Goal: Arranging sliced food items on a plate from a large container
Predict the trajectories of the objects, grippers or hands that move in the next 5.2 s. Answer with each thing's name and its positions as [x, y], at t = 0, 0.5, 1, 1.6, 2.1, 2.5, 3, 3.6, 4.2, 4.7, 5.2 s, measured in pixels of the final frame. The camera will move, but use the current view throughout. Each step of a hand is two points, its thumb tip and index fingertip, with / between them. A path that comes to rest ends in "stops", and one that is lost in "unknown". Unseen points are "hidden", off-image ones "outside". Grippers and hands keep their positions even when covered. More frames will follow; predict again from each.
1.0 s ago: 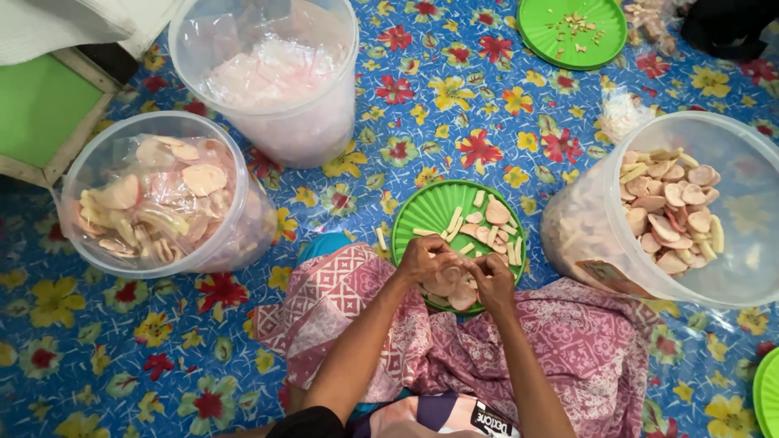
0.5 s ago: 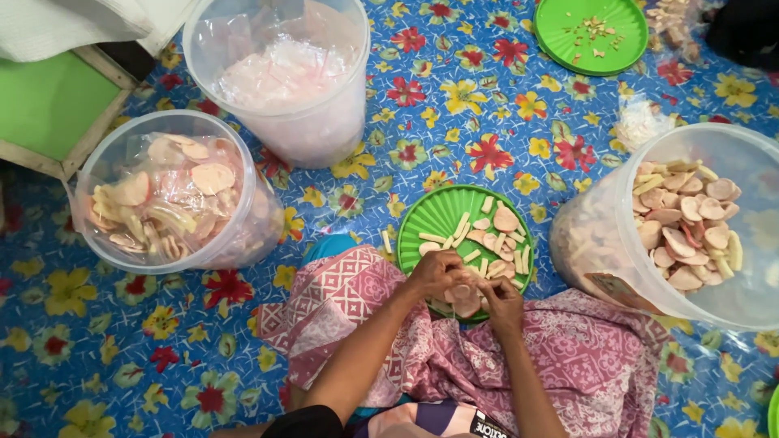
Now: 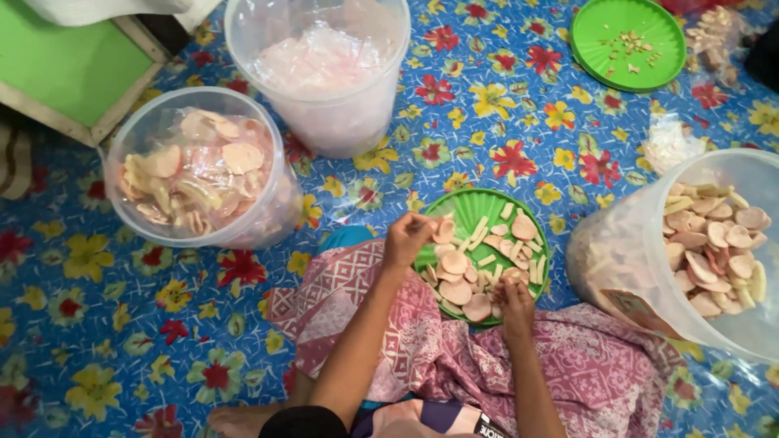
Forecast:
small clear packet of pink crackers: [439, 229] [188, 112] [210, 121] [221, 128] stops
bunch of empty clear plastic bags: hidden hidden hidden hidden hidden hidden hidden hidden [334, 55] [393, 68] [399, 191]
left hand: [438, 226]/[432, 222] [210, 115]/[208, 121] [268, 155]/[266, 149] [452, 291]/[443, 254] [465, 288]/[468, 255] [409, 223]/[407, 210] [400, 204]/[397, 203] [338, 91]/[329, 31] [322, 86]/[320, 79] [369, 96]/[385, 72] [386, 198]/[386, 181]
right hand: [508, 279]/[503, 279] [500, 279]/[495, 278] [495, 279]/[493, 277] [495, 285]/[495, 281] [490, 304]/[492, 279] [495, 298]/[499, 281] [494, 296]/[495, 285] [495, 291]/[492, 283] [491, 288]/[489, 280] [486, 290]/[486, 283] [487, 294]/[484, 288]

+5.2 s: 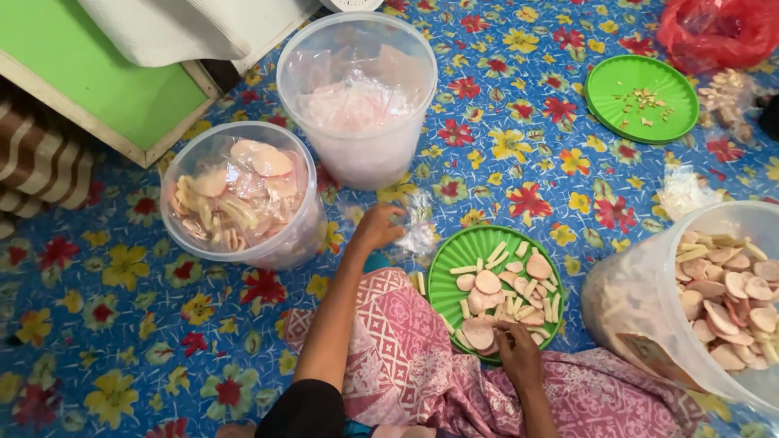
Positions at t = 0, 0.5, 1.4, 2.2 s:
single empty clear plastic bag: hidden hidden [488, 331] [493, 315]
left hand: [404, 231]/[404, 215] [418, 249]/[407, 233] [494, 333]/[493, 324] [480, 309]/[483, 295]
right hand: [498, 332]/[495, 326] [496, 329]/[494, 323] [512, 324]/[508, 313] [514, 320]/[512, 315]

